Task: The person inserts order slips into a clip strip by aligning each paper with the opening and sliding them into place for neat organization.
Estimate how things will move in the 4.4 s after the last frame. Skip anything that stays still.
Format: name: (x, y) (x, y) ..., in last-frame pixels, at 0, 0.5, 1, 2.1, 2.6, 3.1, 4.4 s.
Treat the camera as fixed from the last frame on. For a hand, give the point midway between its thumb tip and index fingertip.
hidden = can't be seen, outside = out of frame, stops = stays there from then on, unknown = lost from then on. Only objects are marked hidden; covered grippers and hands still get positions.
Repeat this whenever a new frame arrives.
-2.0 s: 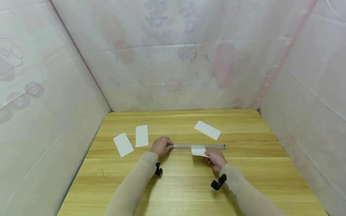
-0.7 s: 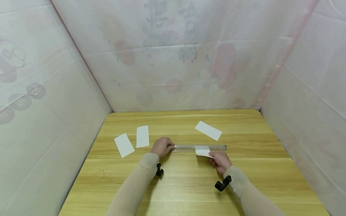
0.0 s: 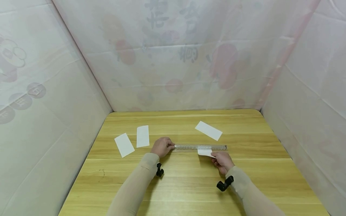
white paper order slip: (205, 152) (206, 151) (208, 151) (214, 152) (216, 158) (215, 154) (218, 153)
right hand: (216, 155) (218, 155) (220, 154) (225, 155) (224, 156) (224, 158) (229, 157)

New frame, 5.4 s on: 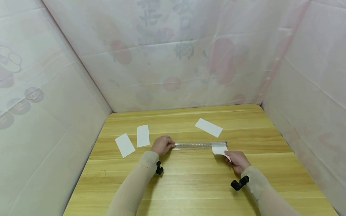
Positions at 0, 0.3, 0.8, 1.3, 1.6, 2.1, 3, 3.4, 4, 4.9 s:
white paper order slip: (220, 150) (220, 150) (221, 150) (221, 150) (221, 150) (222, 152) (223, 156) stops
right hand: (232, 154) (232, 154) (232, 155) (232, 154) (233, 154) (232, 155) (231, 155) (235, 152) (228, 146) (227, 145)

